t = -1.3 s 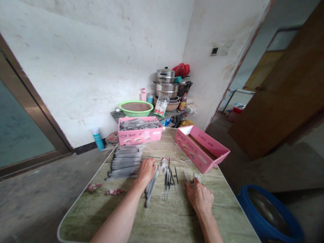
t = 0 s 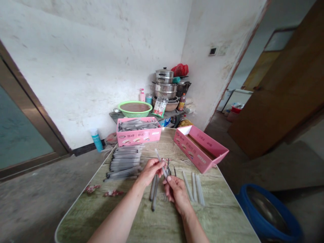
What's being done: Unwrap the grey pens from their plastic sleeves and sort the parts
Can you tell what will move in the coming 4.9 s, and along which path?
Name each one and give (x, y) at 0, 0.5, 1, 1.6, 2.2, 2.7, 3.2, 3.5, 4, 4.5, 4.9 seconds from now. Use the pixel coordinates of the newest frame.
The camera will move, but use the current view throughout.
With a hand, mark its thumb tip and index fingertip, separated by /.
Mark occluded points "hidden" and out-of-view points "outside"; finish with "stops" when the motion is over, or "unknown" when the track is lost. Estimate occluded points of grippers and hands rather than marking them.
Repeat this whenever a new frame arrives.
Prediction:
grey pen: (161, 165) (161, 165) (161, 165) (161, 164) (161, 164) (159, 163) (159, 162) (143, 152) (164, 166) (167, 174) (167, 174)
thin pen refill: hidden hidden hidden hidden hidden hidden hidden (164, 173) (170, 179) hidden hidden
left hand: (164, 162)/(166, 164) (163, 160)/(164, 164) (163, 160)/(164, 165) (163, 160)/(164, 164) (163, 161)/(164, 165) (159, 158)/(160, 161) (161, 159)/(162, 163) (146, 151)/(149, 153) (166, 164)/(170, 168) (161, 159)/(165, 161) (163, 161)/(165, 163)
right hand: (169, 175)/(164, 183) (169, 176)/(165, 183) (168, 176)/(165, 182) (170, 174)/(164, 180) (167, 177)/(167, 181) (170, 180)/(171, 186) (171, 179)/(170, 178) (170, 183)/(169, 188) (175, 178)/(172, 188) (173, 180)/(165, 187) (173, 180)/(168, 190)

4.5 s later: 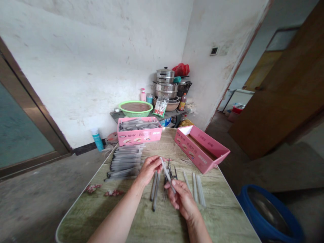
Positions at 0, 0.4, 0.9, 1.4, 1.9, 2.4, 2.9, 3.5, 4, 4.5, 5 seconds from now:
grey pen: (168, 175) (168, 175) (168, 177) (167, 174) (166, 174) (166, 176) (195, 182) (194, 188) stops
grey pen: (155, 192) (155, 192) (155, 192) (155, 192) (155, 192) (155, 192) (155, 192) (157, 188) (163, 179) (163, 174) (162, 173)
left hand: (162, 160)/(165, 161) (164, 161)/(166, 164) (162, 160)/(163, 162) (162, 159)/(162, 162) (162, 160)/(163, 162) (162, 159)/(162, 162) (167, 168)/(165, 171) (158, 161)/(160, 161) (160, 158)/(160, 162) stops
right hand: (174, 180)/(166, 187) (173, 180)/(169, 190) (172, 177)/(164, 183) (168, 179)/(167, 186) (170, 182)/(168, 187) (169, 184)/(166, 192) (194, 184)/(195, 189) (155, 205)/(158, 205) (165, 190)/(166, 197) (172, 182)/(164, 191) (170, 184)/(165, 192)

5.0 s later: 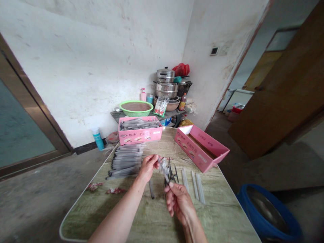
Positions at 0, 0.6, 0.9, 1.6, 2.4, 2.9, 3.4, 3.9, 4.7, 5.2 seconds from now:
grey pen: (164, 171) (163, 171) (163, 171) (163, 171) (163, 172) (163, 171) (168, 175) (166, 172) (165, 171) (143, 152)
small black pen tip: hidden hidden hidden hidden hidden (169, 184) (179, 177) (192, 186) stops
left hand: (159, 155)/(161, 159) (159, 155)/(160, 158) (159, 155)/(160, 158) (159, 155)/(160, 158) (158, 155)/(159, 158) (158, 154)/(159, 157) (163, 158)/(166, 160) (165, 161)/(167, 164) (162, 158)/(164, 161) (143, 148)/(145, 149)
right hand: (171, 182)/(166, 190) (169, 182)/(166, 191) (169, 181)/(166, 189) (169, 181)/(167, 189) (171, 181)/(166, 189) (170, 183)/(172, 191) (180, 177)/(175, 183) (168, 178)/(164, 187) (166, 179)/(164, 187) (175, 190)/(175, 203)

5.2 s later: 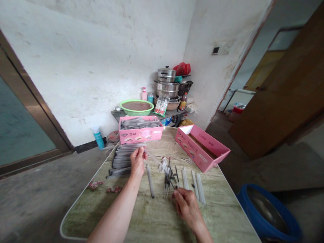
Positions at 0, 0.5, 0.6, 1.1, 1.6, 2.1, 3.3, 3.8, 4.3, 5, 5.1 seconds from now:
grey pen: (143, 151) (166, 171) (168, 173) (165, 171) (167, 172) (167, 173) (183, 177) stops
grey pen: (150, 181) (150, 181) (150, 181) (150, 181) (150, 181) (150, 181) (152, 183) (164, 171) (164, 165) stops
left hand: (144, 148)/(146, 149) (159, 155)/(161, 157) (161, 156)/(163, 158) (162, 157)/(165, 160) (164, 158)/(165, 162) (162, 156)/(162, 160) (151, 151)/(153, 150) (163, 157)/(164, 162) stops
right hand: (175, 189)/(175, 203) (178, 178)/(176, 189) (176, 177)/(170, 189) (168, 182)/(167, 191) (168, 183)/(168, 192) (167, 186)/(166, 194) (154, 196)/(155, 197) (168, 177)/(170, 185) (171, 177)/(165, 183) (169, 177)/(166, 185) (168, 178)/(169, 187)

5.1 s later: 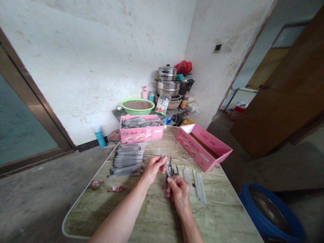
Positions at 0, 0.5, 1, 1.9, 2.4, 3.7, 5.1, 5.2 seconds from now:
grey pen: (165, 164) (164, 164) (164, 163) (164, 163) (163, 162) (144, 151) (168, 175) (168, 173)
left hand: (167, 158)/(167, 163) (166, 158)/(166, 163) (166, 158)/(166, 163) (166, 158)/(166, 163) (163, 156)/(164, 160) (151, 148)/(152, 151) (164, 158)/(167, 160) (165, 158)/(166, 161)
right hand: (170, 177)/(171, 187) (171, 176)/(168, 184) (171, 176)/(167, 183) (171, 176)/(168, 183) (172, 178)/(174, 187) (183, 193)/(183, 197) (173, 182)/(166, 189) (173, 182)/(168, 191)

